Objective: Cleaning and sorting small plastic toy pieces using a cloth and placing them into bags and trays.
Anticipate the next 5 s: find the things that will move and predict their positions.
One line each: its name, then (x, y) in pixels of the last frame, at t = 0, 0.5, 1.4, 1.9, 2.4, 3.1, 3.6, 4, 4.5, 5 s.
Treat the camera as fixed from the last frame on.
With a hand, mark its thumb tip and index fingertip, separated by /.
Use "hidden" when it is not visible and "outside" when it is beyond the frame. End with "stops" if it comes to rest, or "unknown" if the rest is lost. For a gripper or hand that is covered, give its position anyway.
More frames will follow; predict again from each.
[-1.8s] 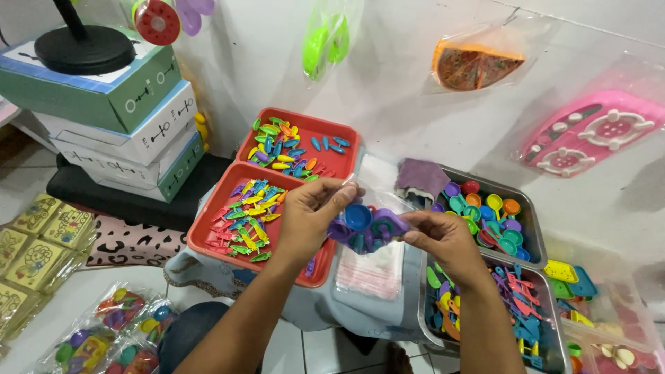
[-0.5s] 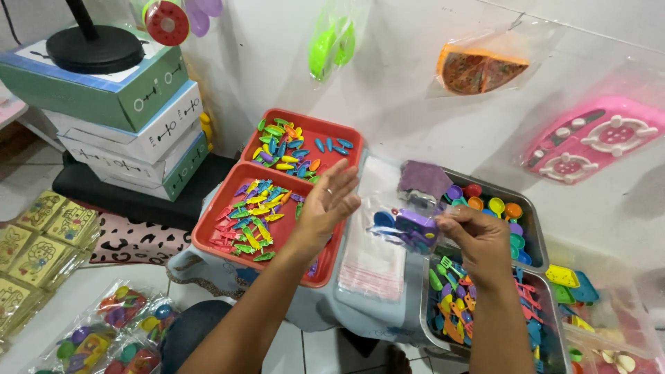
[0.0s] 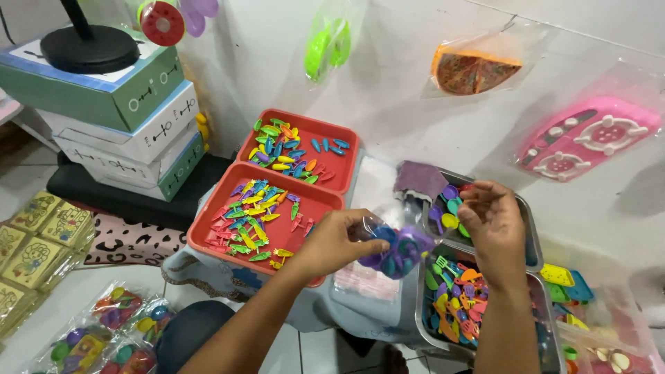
clear bag with purple toy stove set: (395, 245) (392, 285) (393, 226) (390, 218) (385, 216) (384, 215) (389, 215) (391, 219) (385, 227) (381, 215)
left hand: (386, 251)/(383, 231) (385, 284)/(383, 273) (375, 238)/(373, 216) (376, 233)/(373, 206) (376, 232)/(365, 198) (376, 241)/(367, 203) (381, 243)/(369, 206) (357, 200)/(368, 197) (351, 192)/(355, 186) (397, 265)/(391, 246)
right hand: (460, 207)/(474, 185) (406, 240)/(408, 236) (421, 230)/(422, 221) (416, 239)/(414, 229) (412, 232)/(407, 218) (410, 230)/(408, 221) (421, 218)/(421, 222) (426, 217)/(426, 222) (418, 227)/(418, 227) (425, 232)/(404, 209)

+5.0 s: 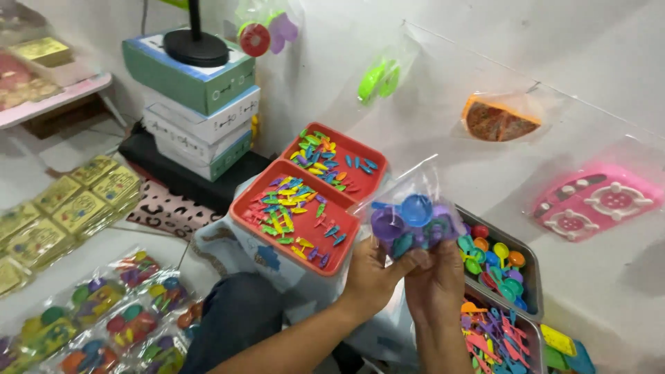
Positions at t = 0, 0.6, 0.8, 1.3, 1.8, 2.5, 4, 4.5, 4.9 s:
clear bag with purple toy stove set: (412, 216) (4, 309) outside outside outside (14, 370) hidden hidden hidden
yellow toy stove: hidden hidden hidden hidden hidden hidden (541, 340) (520, 334) (566, 362)
left hand: (419, 258)/(415, 244) (19, 334)/(17, 322) outside outside outside outside unknown
right hand: (447, 237)/(431, 216) (274, 328)/(271, 277) (221, 327)/(225, 300) (217, 317)/(224, 300) (249, 322)/(252, 302) (237, 322)/(247, 299) outside (515, 338)/(535, 328) (575, 354)/(583, 351)

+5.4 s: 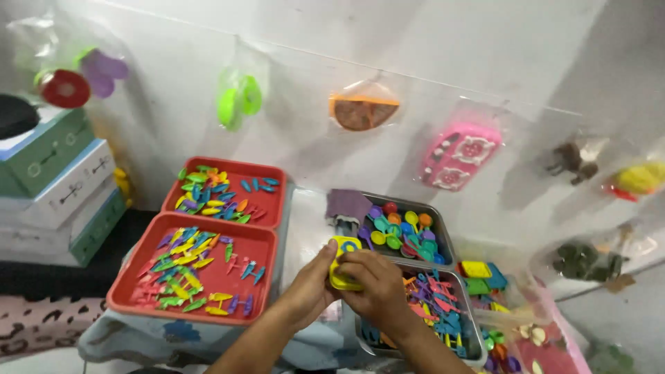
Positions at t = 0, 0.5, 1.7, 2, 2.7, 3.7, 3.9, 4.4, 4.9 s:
yellow toy stove: (346, 262) (261, 230) (307, 258) (312, 259) (312, 266) (301, 260) (286, 257) (306, 267) (318, 297)
purple cleaning cloth: (348, 207) (342, 201) (324, 265) (326, 281) (319, 288) (311, 284) (299, 301) (325, 284) (331, 269)
left hand: (327, 245)/(339, 246) (219, 210)/(255, 211) (288, 240)/(314, 222) (290, 241)/(319, 222) (305, 254)/(323, 228) (277, 241)/(312, 222) (267, 234)/(304, 215) (290, 239)/(324, 221) (308, 263)/(320, 282)
right hand: (336, 293)/(344, 267) (335, 215)/(337, 203) (326, 289)/(317, 258) (320, 296)/(322, 270) (318, 305)/(315, 280) (320, 302)/(315, 274) (320, 312)/(309, 282) (334, 314)/(329, 268) (339, 295)/(329, 263)

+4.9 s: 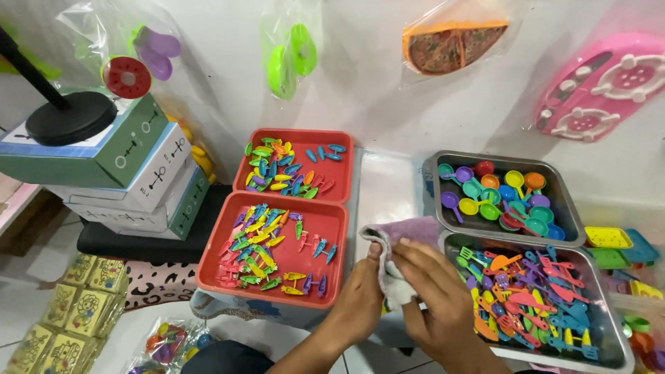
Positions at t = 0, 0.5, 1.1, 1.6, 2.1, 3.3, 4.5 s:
yellow toy stove: (386, 286) hidden hidden (386, 270) (375, 262) (339, 242) (364, 248)
purple cleaning cloth: (400, 252) (396, 244) (392, 264) (419, 254) (401, 262) (447, 243) (378, 278)
left hand: (370, 252)/(387, 270) (351, 250)/(369, 224) (351, 241)/(395, 217) (367, 251)/(399, 225) (357, 239)/(386, 218) (305, 217)/(341, 195) (336, 237)/(370, 218)
right hand: (410, 296)/(395, 259) (400, 300)/(382, 254) (388, 297)/(383, 256) (424, 270)/(419, 245) (407, 288)/(404, 259) (461, 248)/(461, 236) (393, 313)/(372, 271)

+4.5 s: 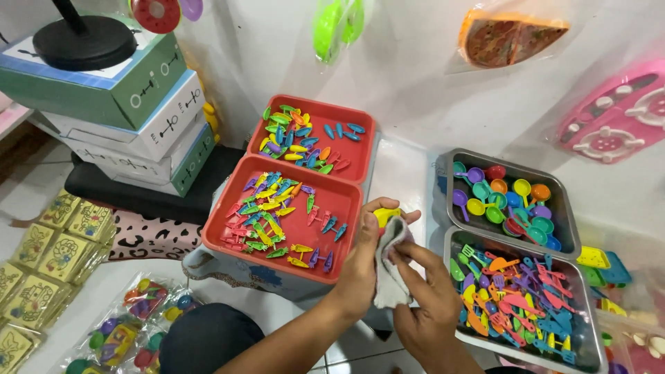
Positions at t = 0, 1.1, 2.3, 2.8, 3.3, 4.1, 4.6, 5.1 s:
yellow toy stove: (387, 231) (387, 237) (370, 262) (361, 215) (399, 216) (394, 215) stops
purple cleaning cloth: (393, 263) (399, 244) (412, 237) (465, 243) (510, 243) (402, 261) (406, 267) (416, 263)
left hand: (361, 216)/(395, 203) (385, 240)/(404, 220) (375, 213)/(398, 218) (381, 189)/(395, 184) (436, 224)/(454, 185) (397, 254)/(394, 235) (395, 256)/(397, 244) (401, 257)/(405, 246)
right hand: (402, 299)/(389, 256) (377, 292)/(406, 230) (415, 268)/(415, 225) (487, 243)/(474, 227) (519, 232)/(518, 225) (421, 256)/(417, 244) (431, 260)/(432, 241) (453, 243)/(453, 234)

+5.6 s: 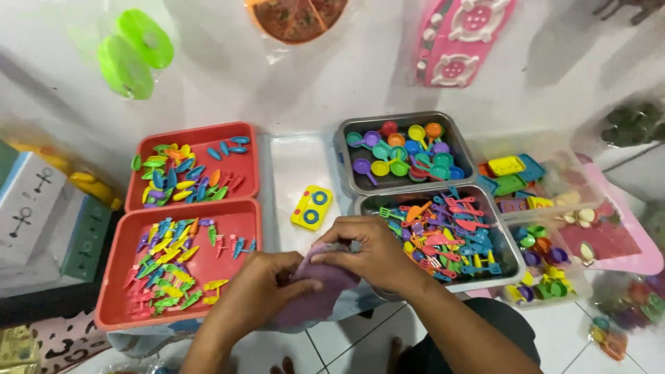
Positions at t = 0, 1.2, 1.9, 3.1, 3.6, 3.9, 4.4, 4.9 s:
purple cleaning cloth: (317, 286) (272, 212) (281, 246) (260, 214) (301, 242) (305, 242) (299, 246) (307, 244)
small green toy pot: hidden hidden (325, 207) (335, 210) (312, 222) (310, 232) (308, 245) (302, 246)
left hand: (309, 288)/(300, 287) (265, 217)/(264, 201) (287, 266)/(284, 233) (262, 235)/(276, 219) (279, 234)/(300, 218) (295, 236)/(307, 212) (280, 239)/(303, 243) (282, 236)/(306, 225)
right hand: (318, 263)/(319, 254) (519, 254)/(530, 263) (332, 228)/(322, 196) (341, 228)/(339, 177) (315, 244)/(305, 208) (313, 256)/(303, 218) (310, 270)/(299, 235) (307, 273)/(287, 231)

